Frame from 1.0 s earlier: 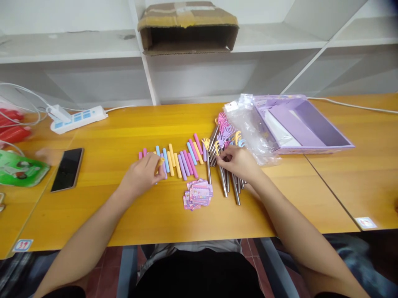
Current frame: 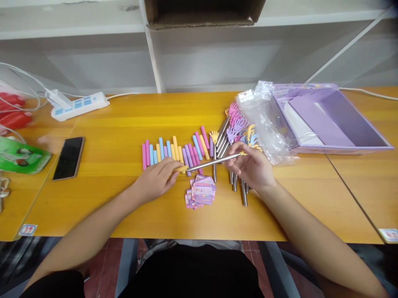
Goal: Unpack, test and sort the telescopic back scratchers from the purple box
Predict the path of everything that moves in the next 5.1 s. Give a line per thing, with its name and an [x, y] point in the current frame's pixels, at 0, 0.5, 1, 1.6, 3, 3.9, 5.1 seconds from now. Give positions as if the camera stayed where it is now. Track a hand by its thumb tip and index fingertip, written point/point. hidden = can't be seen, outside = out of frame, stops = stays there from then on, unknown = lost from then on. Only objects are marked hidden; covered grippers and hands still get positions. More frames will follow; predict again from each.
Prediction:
telescopic back scratcher with yellow claw: [224, 159] [223, 160] [225, 161] [216, 176] [198, 174] [224, 185] [199, 198]
yellow handle grip sleeve: [181, 169] [179, 170] [181, 169] [187, 180] hidden hidden [179, 199]
left hand: [176, 173]/[183, 166] [179, 175]/[181, 168] [178, 173]/[180, 169] [187, 184]/[189, 179] [180, 177]/[179, 177] [127, 196]/[128, 191] [165, 200]/[168, 203]
right hand: [241, 145]/[232, 155] [241, 145]/[232, 155] [244, 149]/[231, 158] [218, 172]/[198, 174] [206, 173]/[200, 174] [316, 179]/[313, 171] [218, 198]/[222, 203]

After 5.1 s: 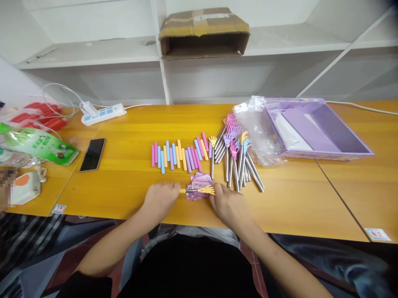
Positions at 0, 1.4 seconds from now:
telescopic back scratcher with yellow claw: [198, 190] [224, 190]
left hand: [170, 190]/[172, 194] [142, 190]/[140, 190]
right hand: [214, 191]/[217, 196] [302, 188]/[306, 191]

